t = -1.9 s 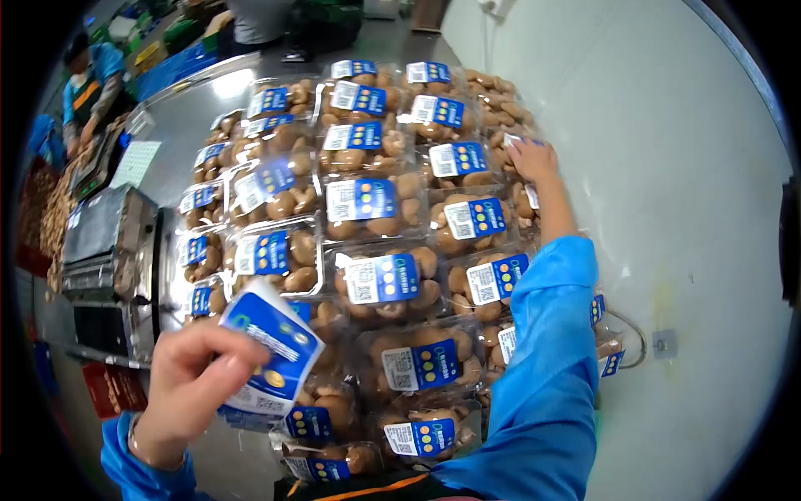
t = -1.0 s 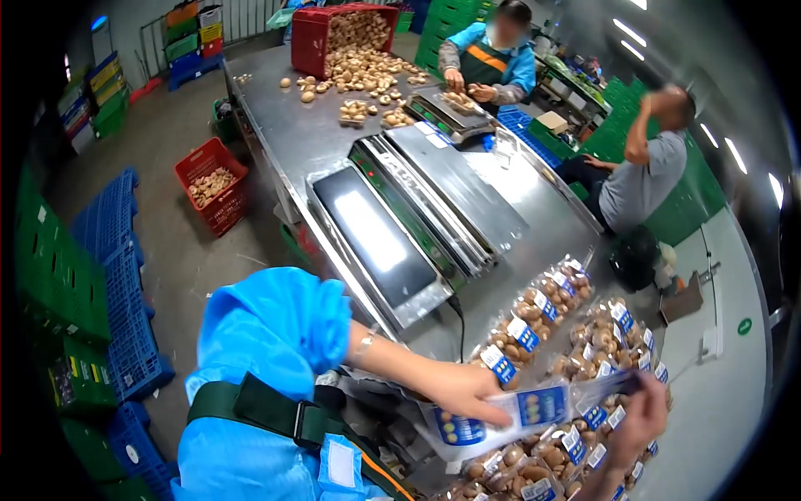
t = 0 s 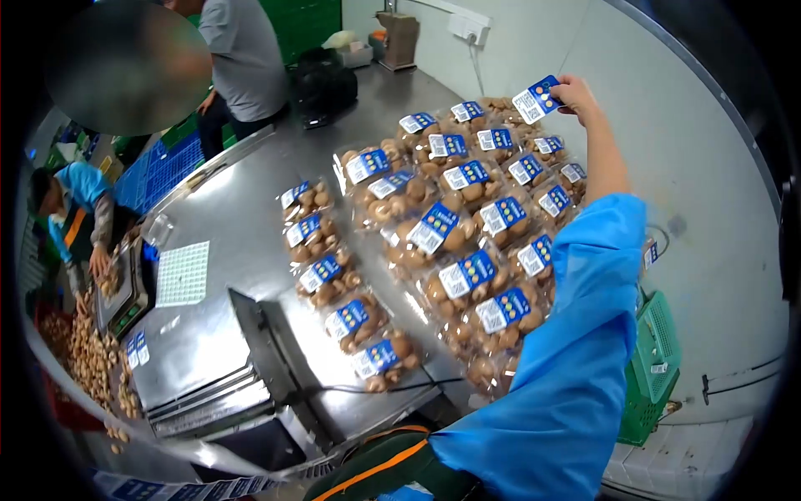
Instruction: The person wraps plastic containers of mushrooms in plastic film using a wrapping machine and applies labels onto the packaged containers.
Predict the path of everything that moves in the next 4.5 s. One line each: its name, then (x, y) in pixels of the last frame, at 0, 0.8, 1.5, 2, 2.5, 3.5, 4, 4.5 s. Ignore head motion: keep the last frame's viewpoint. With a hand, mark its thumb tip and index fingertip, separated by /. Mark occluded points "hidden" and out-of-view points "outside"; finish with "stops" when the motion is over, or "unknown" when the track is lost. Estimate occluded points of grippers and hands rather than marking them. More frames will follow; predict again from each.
strip of blue labels on white backing: (156, 488) (356, 136) (431, 124) (359, 150) (339, 174) outside hidden hidden
blue and white label: (538, 99) (526, 117) (514, 110) (514, 110) hidden hidden hidden hidden
blue and white label: hidden (337, 153) (424, 151) (495, 68) (501, 99) hidden hidden hidden
right hand: (553, 91)/(552, 86) (532, 113)/(535, 110) (434, 142)/(419, 132) (498, 66)/(501, 64) (500, 104)/(513, 92) (288, 451)/(259, 454) unknown

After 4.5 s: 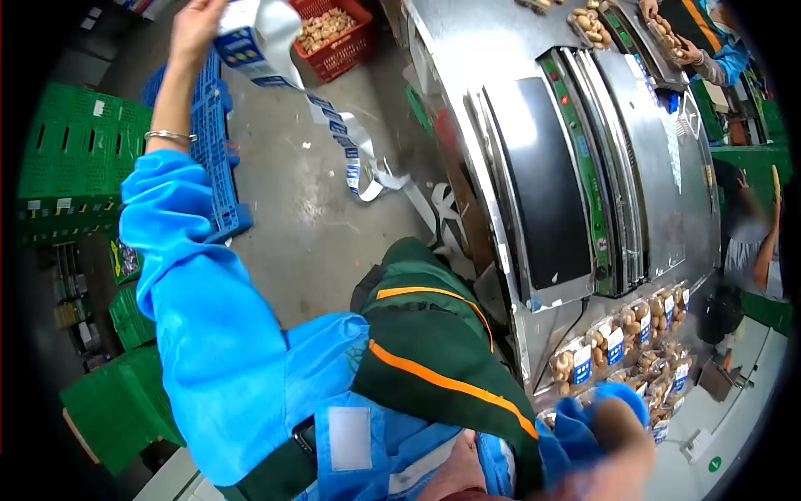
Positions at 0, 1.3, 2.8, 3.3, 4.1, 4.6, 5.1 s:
strip of blue labels on white backing: (254, 44) (431, 41) stops
clear tray of mushrooms: (666, 35) (666, 35) (666, 139) (680, 156) (671, 167) (675, 166) (676, 155)
left hand: outside outside (654, 111)/(649, 103) (669, 148)/(694, 129) (661, 158)/(685, 143) (659, 156)/(684, 145) (669, 149)/(689, 153)
right hand: outside (647, 113)/(646, 110) (669, 160)/(697, 164) (677, 174)/(706, 184) (670, 182)/(691, 191) (675, 178)/(698, 189) (669, 176)/(690, 155)

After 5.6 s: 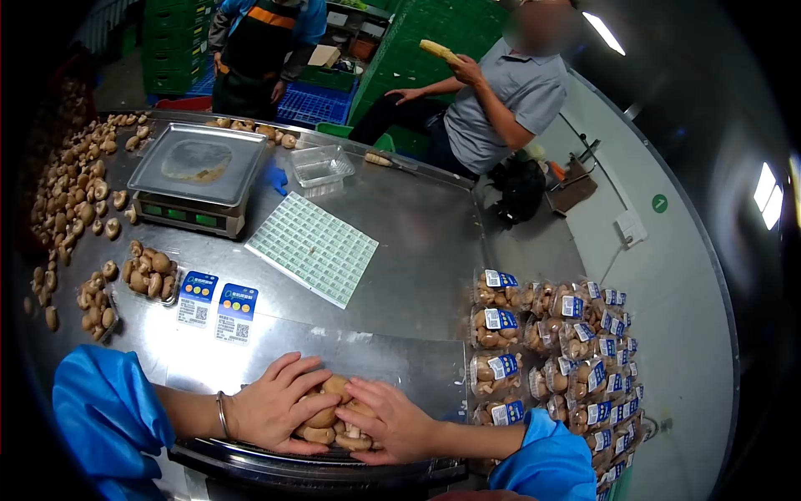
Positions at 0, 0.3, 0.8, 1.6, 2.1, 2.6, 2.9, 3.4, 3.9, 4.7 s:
clear tray of mushrooms: (334, 413) (335, 416) (330, 455) (336, 479) (336, 479) (336, 479) (336, 479) (336, 479) (336, 479) (339, 435)
left hand: (327, 450)/(340, 397) (327, 452)/(338, 398) (301, 389)/(277, 317) (161, 146)/(161, 144) unknown
right hand: (359, 452)/(343, 410) (361, 455)/(349, 416) (356, 495)/(366, 457) outside unknown

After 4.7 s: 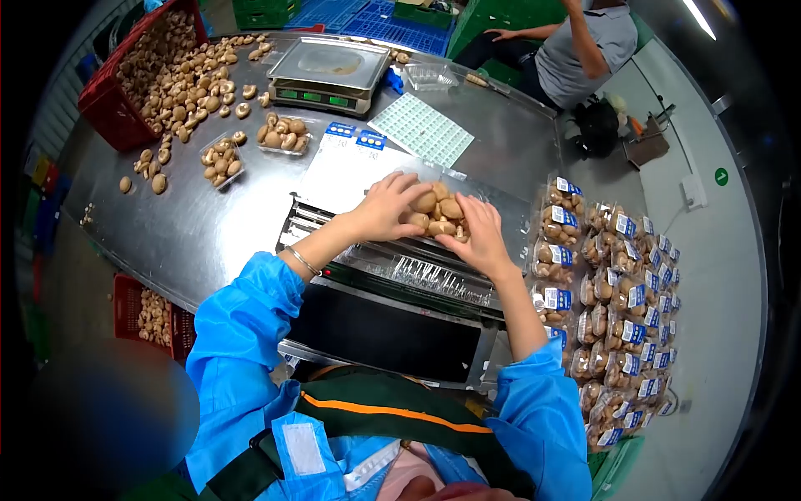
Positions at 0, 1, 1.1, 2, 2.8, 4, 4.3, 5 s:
clear tray of mushrooms: (437, 210) (432, 211) (432, 211) (432, 211) (417, 302) (365, 377) (357, 375) (270, 314)
clear plastic wrapping film: (425, 274) (406, 273) (405, 273) (417, 218) (420, 278) (400, 270) stops
left hand: (419, 231)/(431, 185) (358, 248)/(336, 244) (348, 243)/(334, 248) (342, 82)/(369, 76) (369, 254)/(386, 256) (273, 341)/(277, 351) (327, 369)/(328, 374) (216, 296)/(258, 289)
right hand: (444, 237)/(462, 194) (475, 286)/(486, 292) (480, 287)/(481, 297) (574, 169)/(561, 153) (474, 286)/(458, 276) (422, 397)/(424, 391) (394, 385)/(398, 375) (334, 162)/(342, 153)

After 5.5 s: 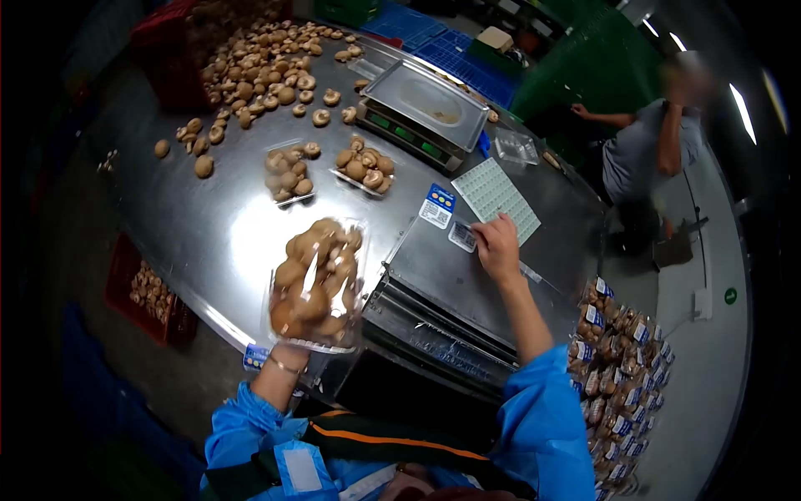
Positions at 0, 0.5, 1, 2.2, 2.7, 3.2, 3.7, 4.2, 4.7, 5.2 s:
clear tray of mushrooms: (318, 283) (403, 323) (466, 358) (548, 455) stops
clear tray of mushrooms: (365, 167) (365, 167) (365, 167) (365, 167) (365, 167) (366, 166) (365, 143) (508, 300) (525, 325) (525, 325)
blue and white label: (463, 235) (427, 376) (465, 339) (553, 451) stops
clear plastic wrapping film: (448, 348) (448, 348) (448, 348) (448, 348) (448, 348) (448, 348) (448, 348) (448, 348) (470, 351) (469, 377)
left hand: (303, 266)/(335, 245) (354, 302)/(416, 304) (440, 340)/(492, 340) (567, 416)/(573, 407) (346, 189)/(338, 174) (340, 160)/(338, 161) (329, 144)/(333, 147) (469, 280)/(470, 278) (447, 341)/(427, 327) (424, 361)/(408, 367)
right hand: (485, 232)/(483, 226) (448, 376)/(457, 347) outside/(443, 495) (548, 470)/(543, 468) (581, 464)/(584, 461) (551, 379)/(547, 373) (538, 377)/(535, 373) (507, 329)/(545, 296) (527, 388)/(537, 390) (542, 421)/(543, 426)

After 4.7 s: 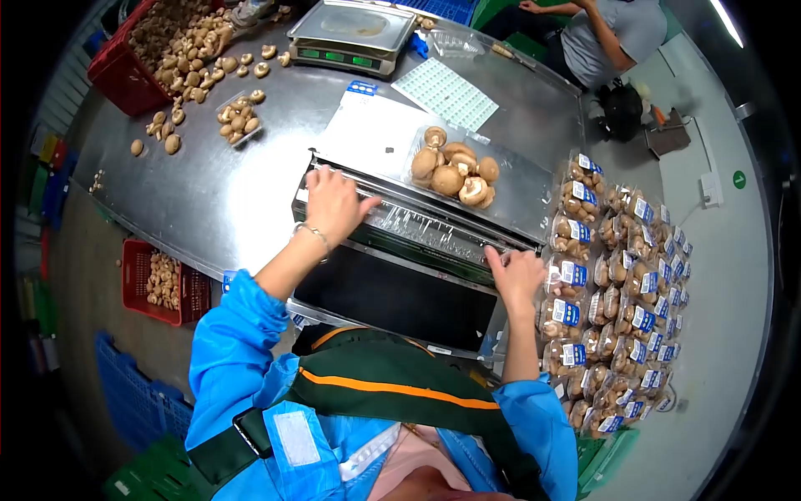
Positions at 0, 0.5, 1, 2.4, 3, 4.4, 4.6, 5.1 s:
clear tray of mushrooms: (454, 169) (454, 169) (454, 162) (377, 333) (319, 328) (318, 226) (369, 212) (609, 189)
blue and white label: (360, 93) (360, 93) (360, 93) (360, 93) (360, 93) (370, 218) (386, 197) (581, 189)
clear plastic wrapping film: (428, 229) (424, 252) (453, 182) (487, 252) stops
left hand: (371, 201)/(346, 190) (333, 213)/(320, 223) (442, 107)/(443, 113) (284, 284)/(289, 294) (295, 289)/(329, 277) (267, 215)/(316, 204) (318, 195)/(377, 195) (567, 188)/(562, 185)
right hand: (491, 254)/(509, 259) (516, 292)/(520, 300) (491, 130)/(489, 133) (477, 356)/(470, 370) (345, 330)/(346, 296) (346, 207)/(391, 161) (347, 394)/(332, 362) (608, 219)/(602, 207)

